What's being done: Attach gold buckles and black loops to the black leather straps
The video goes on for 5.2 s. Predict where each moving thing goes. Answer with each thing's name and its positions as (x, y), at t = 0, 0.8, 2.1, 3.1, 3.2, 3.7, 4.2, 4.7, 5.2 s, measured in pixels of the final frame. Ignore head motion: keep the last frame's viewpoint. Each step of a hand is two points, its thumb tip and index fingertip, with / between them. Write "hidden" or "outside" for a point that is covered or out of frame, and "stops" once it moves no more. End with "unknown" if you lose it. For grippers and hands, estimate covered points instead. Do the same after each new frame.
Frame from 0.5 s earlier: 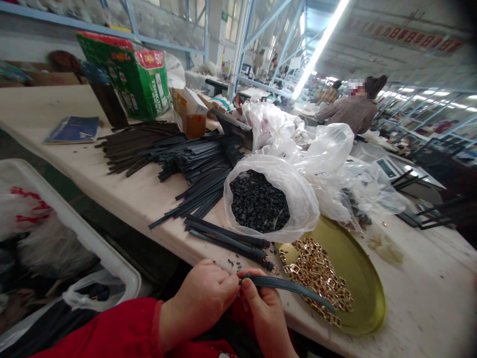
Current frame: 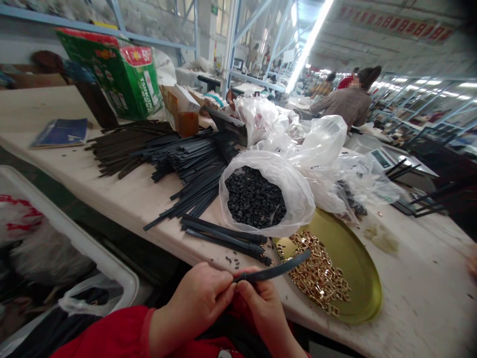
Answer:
black leather strap: (265, 273) (259, 275) (224, 245) (253, 261) (258, 265) (257, 277) (258, 278) (256, 279) (260, 283)
gold buckle: hidden hidden hidden (280, 246) (276, 254) (268, 265) (270, 276) (262, 279) (258, 279)
left hand: (234, 286)/(225, 301) (231, 291)/(223, 303) (229, 249)/(224, 260) (250, 268)/(247, 281) (255, 271)/(253, 284) (255, 280)/(256, 294) (252, 283)/(257, 290) (255, 284)/(256, 293) (261, 289)/(260, 299)
right hand: (238, 285)/(234, 281) (246, 275)/(238, 277) (299, 200)/(298, 201) (281, 251)/(280, 252) (280, 256)/(277, 254) (271, 266)/(260, 261) (271, 269)/(255, 267) (268, 276)/(255, 267) (268, 274)/(255, 270)

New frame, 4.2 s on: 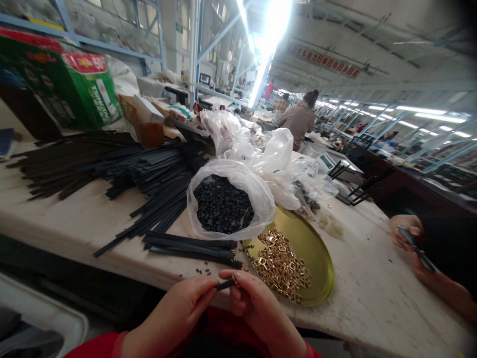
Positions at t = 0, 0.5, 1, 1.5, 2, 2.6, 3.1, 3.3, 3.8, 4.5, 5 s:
black leather strap: (224, 285) (222, 287) (226, 290) (227, 283) (219, 277) (216, 285) (220, 287) (217, 283) (209, 260) (205, 259) (224, 282)
gold buckle: (235, 279) (228, 285) (224, 285) (220, 286) (212, 287) (209, 293) hidden hidden hidden hidden hidden
small black loop: hidden hidden hidden hidden hidden hidden hidden hidden hidden (215, 258) (232, 279)
left hand: (218, 291)/(225, 298) (221, 292)/(224, 301) (226, 296)/(227, 307) (223, 295)/(217, 303) (214, 286)/(208, 295) (212, 291)/(200, 297) (214, 293)/(202, 302) (213, 284)/(196, 291) (209, 262)/(211, 266) (206, 261)/(206, 268) (223, 284)/(219, 290)
right hand: (234, 273)/(221, 274) (231, 280)/(222, 275) (232, 279)/(222, 277) (221, 291)/(216, 280) (216, 286)/(214, 284) (219, 287)/(217, 293) (214, 295)/(217, 301) (213, 287)/(215, 291) (240, 222)/(237, 223) (213, 257)/(212, 265) (236, 274)/(220, 273)

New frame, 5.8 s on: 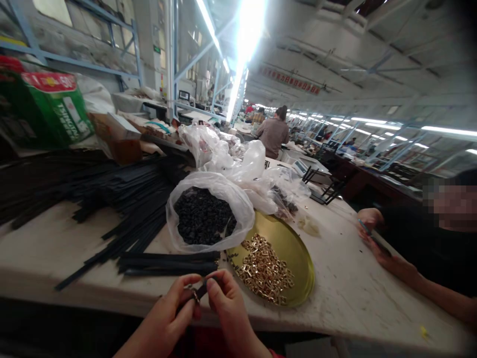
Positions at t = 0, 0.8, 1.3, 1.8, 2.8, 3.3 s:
black leather strap: (200, 291) (186, 303) (186, 313) (196, 326) (197, 339) (199, 316)
gold buckle: (195, 294) (194, 305) hidden hidden (213, 330) hidden
small black loop: (203, 291) (194, 302) (194, 310) (194, 329) (195, 342) hidden
left hand: (199, 296)/(202, 282) (193, 303)/(187, 305) (185, 326)/(201, 310) (192, 345)/(207, 327) (194, 344)/(198, 348) (197, 322)/(195, 337)
right hand: (208, 280)/(206, 284) (195, 306)/(202, 304) (199, 303)/(204, 297) (198, 319)/(202, 321) (200, 330)/(196, 336) (205, 313)/(197, 310)

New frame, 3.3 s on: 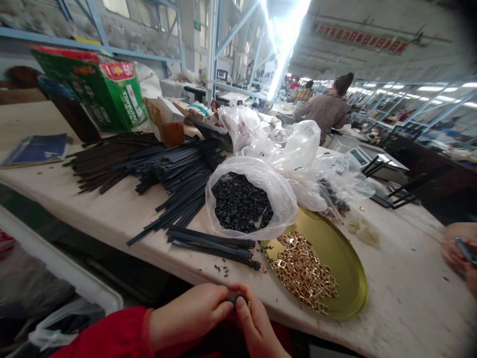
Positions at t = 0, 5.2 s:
left hand: (233, 304)/(230, 316) (191, 194)/(189, 193)

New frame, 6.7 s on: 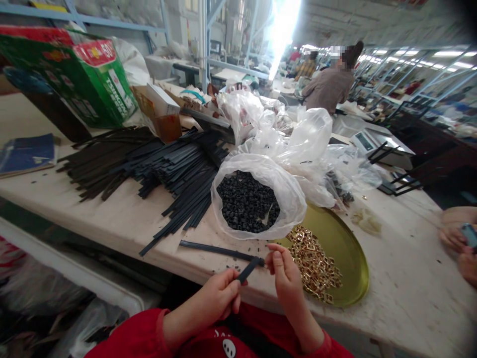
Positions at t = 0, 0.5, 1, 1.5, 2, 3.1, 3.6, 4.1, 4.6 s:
black leather strap: (246, 272) (235, 255) (243, 255) (245, 272) (257, 280) (254, 271) (253, 284) (253, 283) (254, 288)
small black loop: hidden hidden (257, 243) (255, 262) hidden hidden hidden hidden hidden
gold buckle: hidden hidden hidden hidden hidden (272, 261) (249, 286) (248, 288) (247, 292)
left hand: (245, 282)/(245, 288) (235, 264)/(235, 270) (241, 261)/(243, 270) (245, 278)/(244, 291) (248, 282)/(248, 274) (250, 279)/(253, 286) (253, 293)/(254, 291) (256, 293)/(246, 297) (254, 301)/(242, 304)
right hand: (274, 250)/(267, 247) (261, 222)/(260, 221) (261, 240)/(256, 235) (258, 266)/(257, 258) (250, 289)/(246, 277) (276, 267)/(274, 256) (258, 281)/(255, 276) (255, 280)/(251, 286) (252, 298)/(250, 288)

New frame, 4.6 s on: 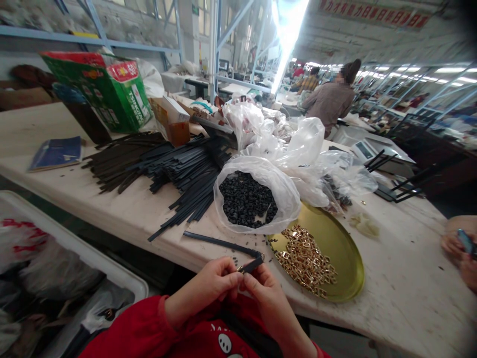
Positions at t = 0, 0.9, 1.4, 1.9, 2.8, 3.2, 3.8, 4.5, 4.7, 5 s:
black leather strap: (247, 267) (244, 268) (245, 270) (246, 271) (236, 239) (230, 241) (236, 249) (240, 252) stops
small black loop: hidden hidden hidden hidden hidden (255, 214) (243, 243) (243, 250) (241, 253) (242, 249)
left hand: (246, 276)/(236, 282) (236, 273)/(232, 279) (236, 276)/(231, 280) (239, 275)/(230, 281) (237, 240)/(235, 250) (233, 242)/(233, 252) (237, 251)/(241, 259) (237, 256)/(241, 265) (236, 256)/(240, 266) (239, 254)/(244, 264)
right hand: (244, 274)/(244, 269) (245, 266)/(240, 272) (243, 272)/(243, 275) (243, 271)/(245, 274) (261, 215)/(261, 215) (256, 216)/(256, 215) (246, 242)/(247, 241) (248, 250)/(243, 245) (245, 252)/(240, 249) (245, 252)/(242, 248)

